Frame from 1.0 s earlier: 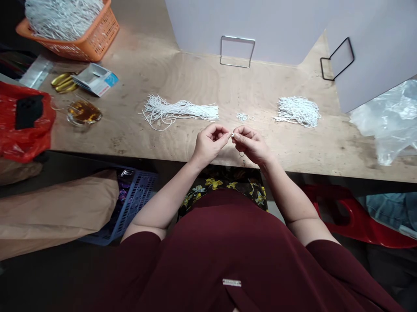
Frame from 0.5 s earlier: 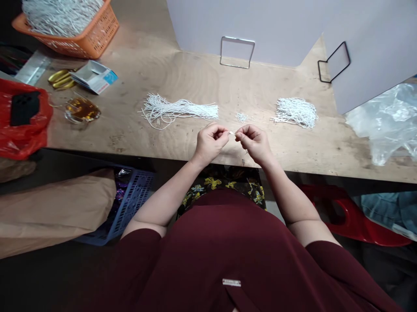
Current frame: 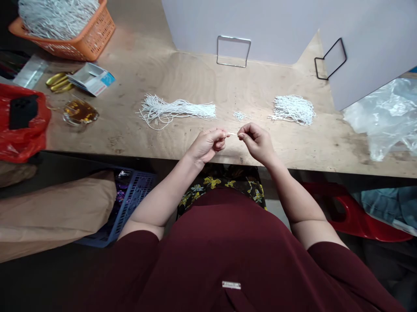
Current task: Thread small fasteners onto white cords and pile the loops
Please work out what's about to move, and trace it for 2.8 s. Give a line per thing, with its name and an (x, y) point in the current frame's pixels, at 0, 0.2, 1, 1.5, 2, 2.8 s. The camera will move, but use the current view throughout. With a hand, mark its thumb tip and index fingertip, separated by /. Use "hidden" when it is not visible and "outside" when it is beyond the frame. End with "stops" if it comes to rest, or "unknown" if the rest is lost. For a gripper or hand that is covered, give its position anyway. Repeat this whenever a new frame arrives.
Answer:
white cord with small fastener: (233, 134) (233, 138) (309, 98) hidden hidden hidden
left hand: (228, 135)/(226, 136) (229, 139)/(227, 141) (221, 144)/(217, 133) (216, 143)/(215, 138) stops
right hand: (237, 134)/(240, 137) (242, 137)/(241, 141) (308, 101)/(299, 98) (301, 113)/(300, 108) (305, 111)/(312, 100) (284, 112)/(296, 94)

